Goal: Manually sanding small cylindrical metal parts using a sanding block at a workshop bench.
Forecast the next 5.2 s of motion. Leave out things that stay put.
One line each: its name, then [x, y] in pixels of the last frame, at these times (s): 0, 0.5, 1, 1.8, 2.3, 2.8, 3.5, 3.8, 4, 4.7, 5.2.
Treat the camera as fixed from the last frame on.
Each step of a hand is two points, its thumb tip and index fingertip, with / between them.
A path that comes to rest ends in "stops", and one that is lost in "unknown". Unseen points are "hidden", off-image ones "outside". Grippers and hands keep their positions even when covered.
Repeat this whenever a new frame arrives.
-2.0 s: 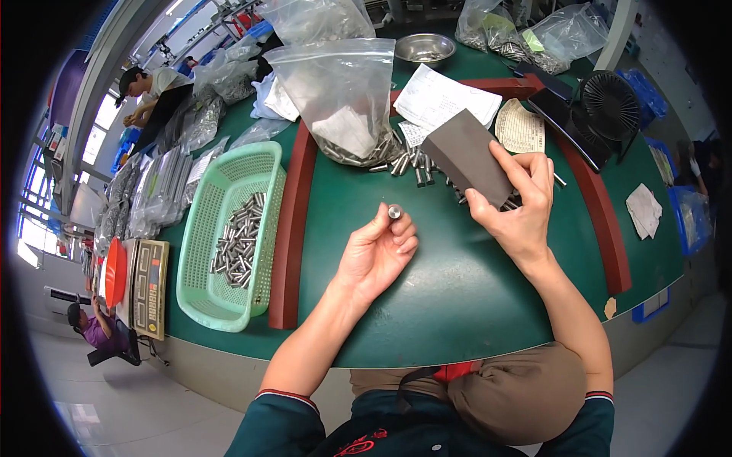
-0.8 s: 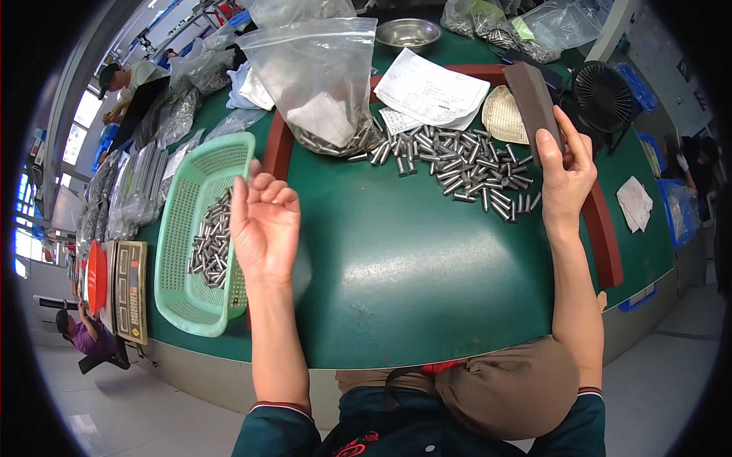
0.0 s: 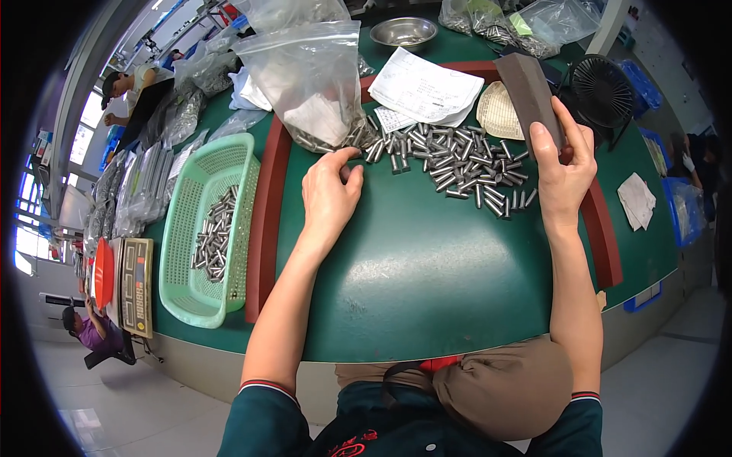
dark grey sanding block: [531, 103] [522, 101] [525, 109] [514, 111] [515, 111] [514, 112] [513, 113] [511, 114] [504, 117] [409, 193] [417, 175]
small steel pin: [355, 157] [351, 167] [361, 186] [360, 199] [361, 204] [360, 207] [348, 206] [347, 205] [344, 205] [353, 210] [357, 206]
left hand: [354, 172]/[350, 158] [357, 168]/[347, 165] [357, 195]/[357, 187] [355, 201]/[373, 193] [356, 201]/[377, 195] [360, 202]/[379, 191] [338, 195]/[351, 200] [339, 189]/[354, 201] [339, 192]/[347, 203] [354, 194]/[362, 195] [351, 199]/[357, 199]
right hand: [524, 127]/[546, 102] [519, 126]/[540, 100] [527, 134]/[540, 106] [515, 139]/[532, 107] [515, 139]/[533, 107] [513, 139]/[531, 108] [513, 140]/[531, 108] [511, 140]/[529, 108] [506, 144]/[523, 110] [427, 237]/[423, 172] [420, 229]/[424, 167]

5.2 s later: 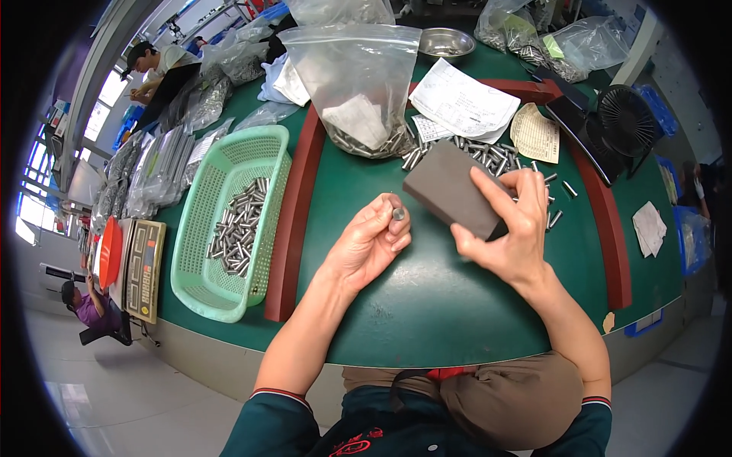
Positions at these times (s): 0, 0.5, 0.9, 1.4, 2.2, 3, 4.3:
dark grey sanding block: [456, 190] [457, 182] [423, 220] [457, 162] [406, 217] [550, 138] [619, 270]
small steel pin: [398, 214] [398, 210] [404, 217] [412, 225] hidden hidden hidden
left hand: [389, 206]/[394, 206] [384, 203]/[390, 211] [376, 215]/[399, 204] [388, 214]/[401, 215] [395, 220]/[406, 223] [216, 259]/[217, 253] [214, 322]/[192, 317]
right hand: [453, 242]/[465, 182] [462, 225]/[478, 167] [434, 260]/[438, 199] [438, 220]/[457, 163] [426, 246]/[436, 190] [541, 177]/[567, 136] [614, 299]/[630, 277]

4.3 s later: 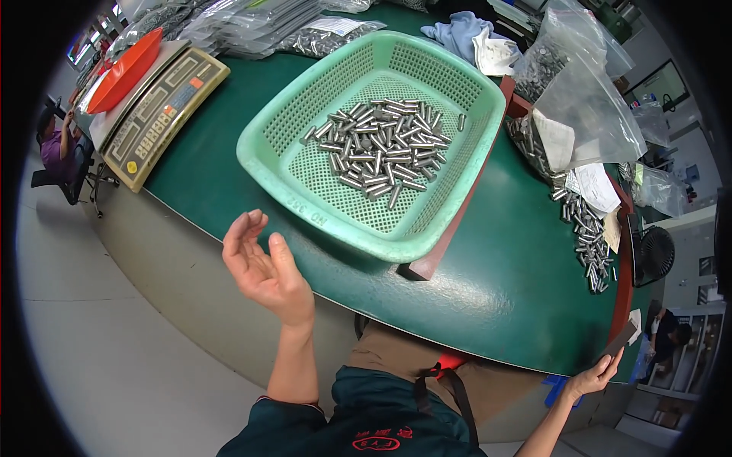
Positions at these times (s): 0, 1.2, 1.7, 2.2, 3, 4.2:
dark grey sanding block: [618, 342] [616, 346] [615, 349] [611, 346] [607, 343] [571, 315]
small steel pin: hidden hidden hidden hidden [434, 146] [537, 289]
left hand: [271, 238]/[239, 215] [282, 244]/[272, 228] [365, 159]/[382, 141] [415, 184]/[422, 177] [420, 155]/[429, 140] [531, 289]/[539, 284]
right hand: [609, 359]/[621, 349] [608, 363]/[619, 353] [606, 363]/[617, 353] [605, 361]/[616, 349] [598, 359]/[611, 348] [549, 343]/[589, 314]

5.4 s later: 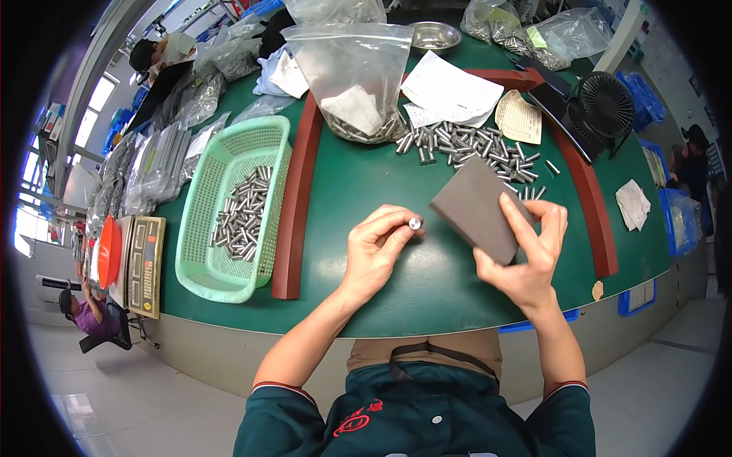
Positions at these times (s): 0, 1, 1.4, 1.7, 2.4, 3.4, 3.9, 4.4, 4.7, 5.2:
dark grey sanding block: [482, 210] [439, 231] [439, 238] [451, 211] [459, 201] [445, 170] [402, 209] [393, 228] [385, 238] [388, 243]
small steel pin: [415, 224] hidden hidden [403, 220] [402, 213] [410, 234] hidden hidden hidden hidden
left hand: [408, 230]/[416, 221] [401, 220]/[407, 209] [396, 221]/[401, 208] [395, 219]/[401, 211] [399, 220]/[400, 208] [405, 237]/[405, 228] [402, 247]/[398, 239] [400, 233]/[395, 224] [399, 236]/[395, 229] [397, 233]/[392, 217]
right hand: [481, 249]/[500, 198] [452, 273]/[451, 213] [453, 277]/[452, 220] [461, 252]/[468, 196] [462, 245]/[477, 188] [447, 214]/[469, 159] [409, 251]/[421, 195] [402, 272]/[407, 209] [391, 280]/[394, 218] [399, 282]/[396, 226]

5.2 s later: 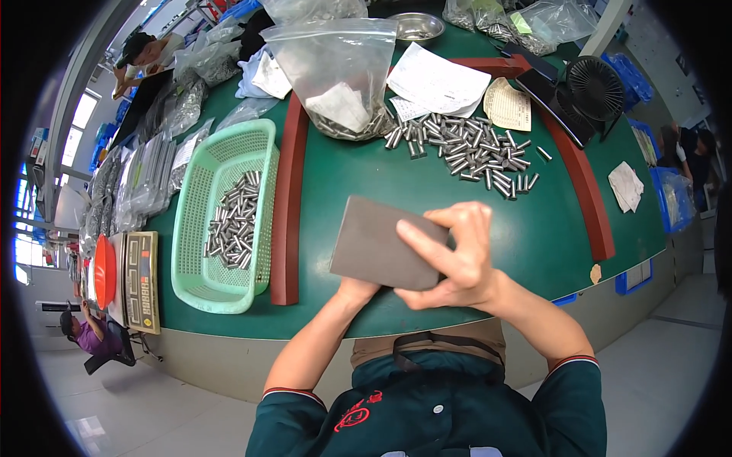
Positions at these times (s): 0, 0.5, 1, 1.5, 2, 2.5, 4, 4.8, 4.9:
dark grey sanding block: [389, 243] [412, 236] [424, 223] [487, 150] [546, 156] [568, 156] stops
left hand: [396, 232]/[390, 215] [425, 245]/[423, 235] [423, 244]/[427, 230] [421, 245]/[428, 243] [239, 270]/[234, 261] [280, 213]/[271, 169] [213, 279]/[212, 271] [218, 266]/[230, 245] [219, 268]/[229, 248]
right hand: [402, 281]/[396, 227] [430, 274]/[424, 218] [443, 264]/[438, 198] [501, 189]/[496, 140] [548, 183]/[558, 146] [565, 179]/[578, 152] stops

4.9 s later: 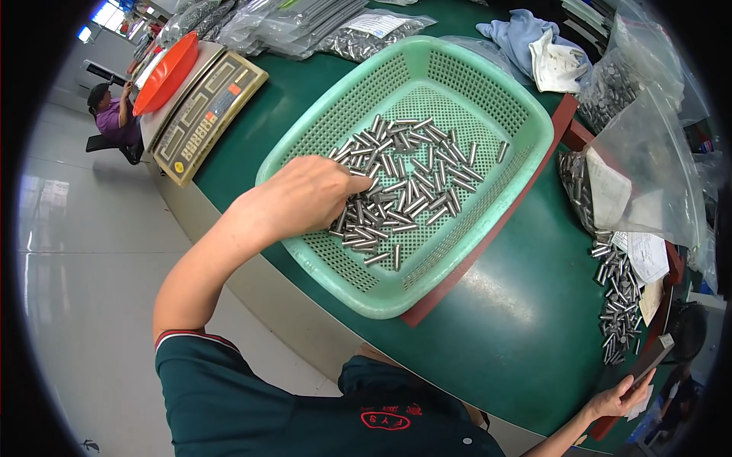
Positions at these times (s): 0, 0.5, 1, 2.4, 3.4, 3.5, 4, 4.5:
dark grey sanding block: [646, 366] [645, 365] [644, 369] [577, 387] [559, 394] [578, 381] [594, 377] [598, 380]
small steel pin: hidden hidden hidden [571, 343] [580, 351] [577, 355] [572, 334] [566, 374]
left hand: [331, 194]/[361, 180] [362, 173]/[360, 172] [361, 173]/[355, 167] [559, 359]/[579, 326] [555, 361]/[587, 350] [558, 361]/[587, 351] [564, 346]/[577, 316] [550, 369]/[580, 364]
right hand: [633, 378]/[651, 371] [631, 379]/[649, 372] [628, 382]/[648, 374] [546, 408]/[594, 392] [530, 414]/[581, 400] [546, 403]/[596, 386] [566, 395]/[608, 381] [573, 402]/[608, 384]

